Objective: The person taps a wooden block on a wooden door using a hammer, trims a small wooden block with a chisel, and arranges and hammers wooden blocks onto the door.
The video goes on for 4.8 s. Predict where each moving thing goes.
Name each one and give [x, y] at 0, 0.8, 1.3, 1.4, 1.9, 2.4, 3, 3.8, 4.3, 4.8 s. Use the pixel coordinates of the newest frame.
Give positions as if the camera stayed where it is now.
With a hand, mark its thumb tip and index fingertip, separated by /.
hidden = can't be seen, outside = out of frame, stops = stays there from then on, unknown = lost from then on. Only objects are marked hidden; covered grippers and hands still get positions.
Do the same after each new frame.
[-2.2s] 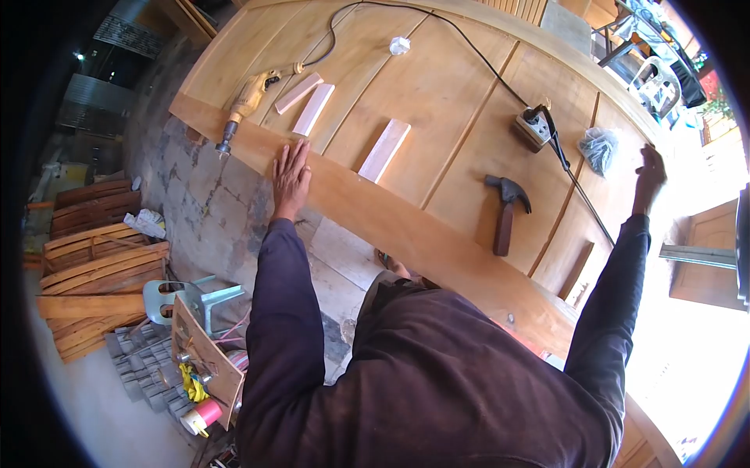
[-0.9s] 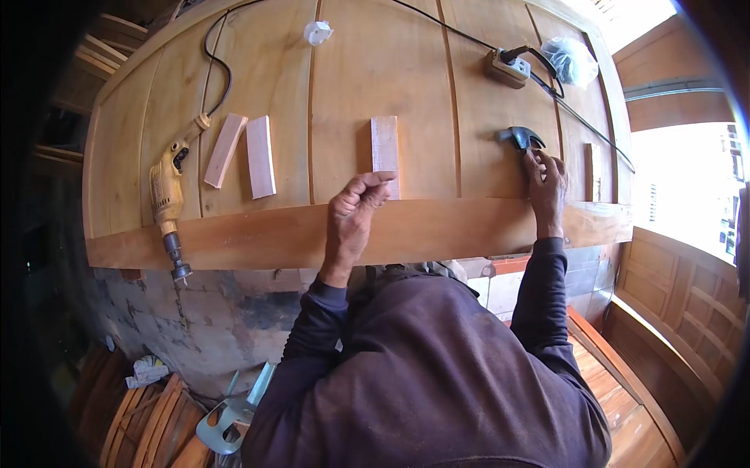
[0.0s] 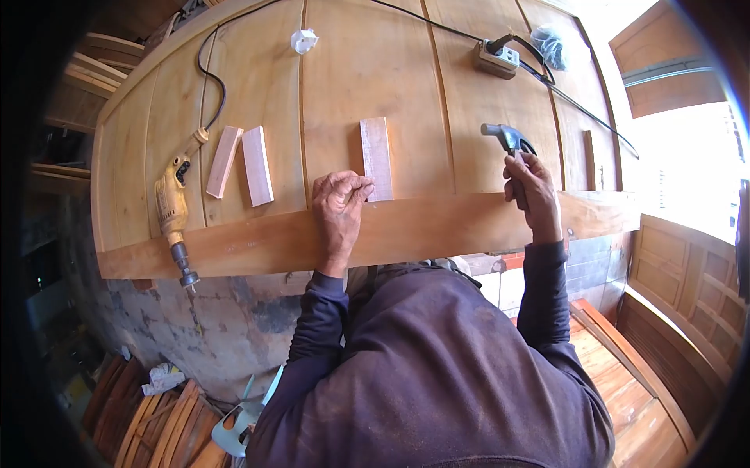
claw hammer with brown handle: [514, 159] [486, 179] [428, 196] [420, 196] [416, 197] [441, 197] [454, 220] [452, 233] stops
left hand: [370, 189]/[367, 182] [375, 188]/[371, 181] [372, 187]/[369, 181] [371, 187]/[367, 182] [372, 187]/[368, 181] [369, 186]/[369, 180] [369, 160]/[370, 134] [365, 159]/[364, 133] [364, 158]/[363, 133] [371, 160]/[371, 135]
right hand: [511, 157]/[512, 162] [477, 184]/[485, 178] [427, 216]/[433, 195] [420, 217]/[423, 195] [415, 216]/[414, 198] [436, 215]/[439, 203] [460, 239]/[463, 229] [585, 215]/[576, 196] [582, 208]/[574, 194] [532, 265]/[520, 273]

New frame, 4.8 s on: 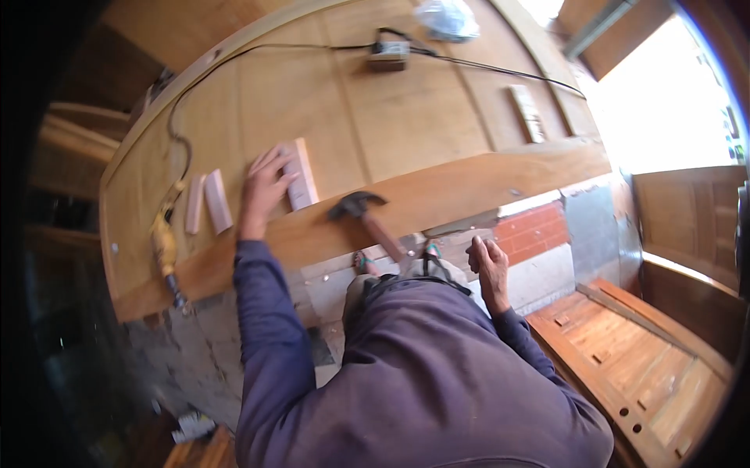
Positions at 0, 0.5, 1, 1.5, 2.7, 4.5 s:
claw hammer with brown handle: [369, 220] [367, 212] [301, 201] [293, 189] [321, 204] [388, 173]
right hand: [476, 237]/[468, 250] [361, 227]/[377, 212] [301, 222]/[300, 195] [292, 216]/[285, 191] [306, 223]/[293, 205] [371, 252]/[356, 253]

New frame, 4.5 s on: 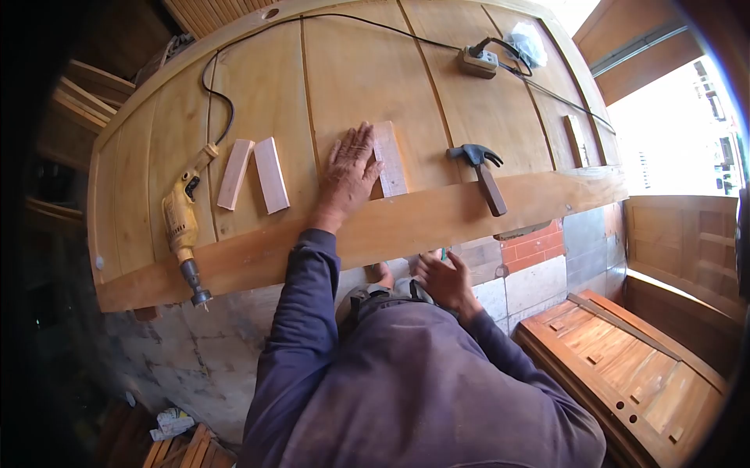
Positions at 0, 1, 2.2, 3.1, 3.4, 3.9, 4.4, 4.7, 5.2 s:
left hand: [381, 163]/[370, 128] [365, 151]/[357, 123] unknown
right hand: [447, 249]/[430, 249] [436, 215]/[414, 213] [515, 272]/[505, 275] [524, 275]/[517, 276] [524, 270]/[518, 272] [506, 274]/[503, 270] [506, 262]/[504, 262] [477, 273]/[477, 271] [434, 288]/[438, 281]

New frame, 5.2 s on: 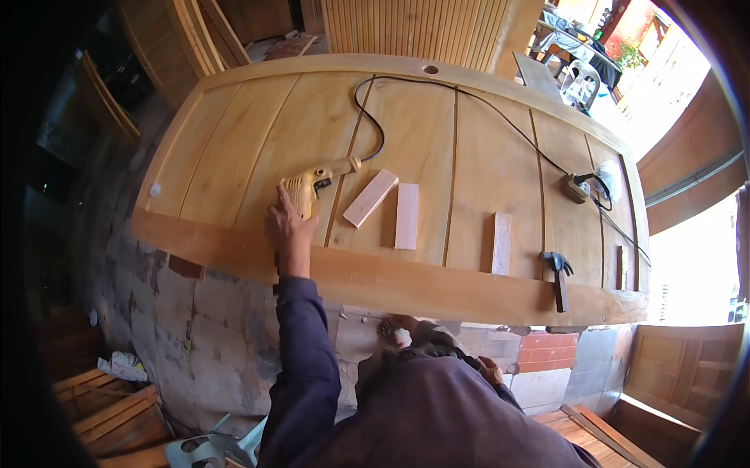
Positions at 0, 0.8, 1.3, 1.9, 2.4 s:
yellow electric drill: [301, 194] [314, 113] [309, 99] stops
left hand: [313, 217]/[277, 185] [314, 131]/[311, 91] [305, 113]/[308, 79] [315, 217]/[312, 191] [401, 338]/[417, 329]
right hand: [475, 360]/[478, 356] [465, 352]/[463, 356] [422, 387]/[420, 385] [411, 373]/[411, 368] [434, 398]/[435, 399]

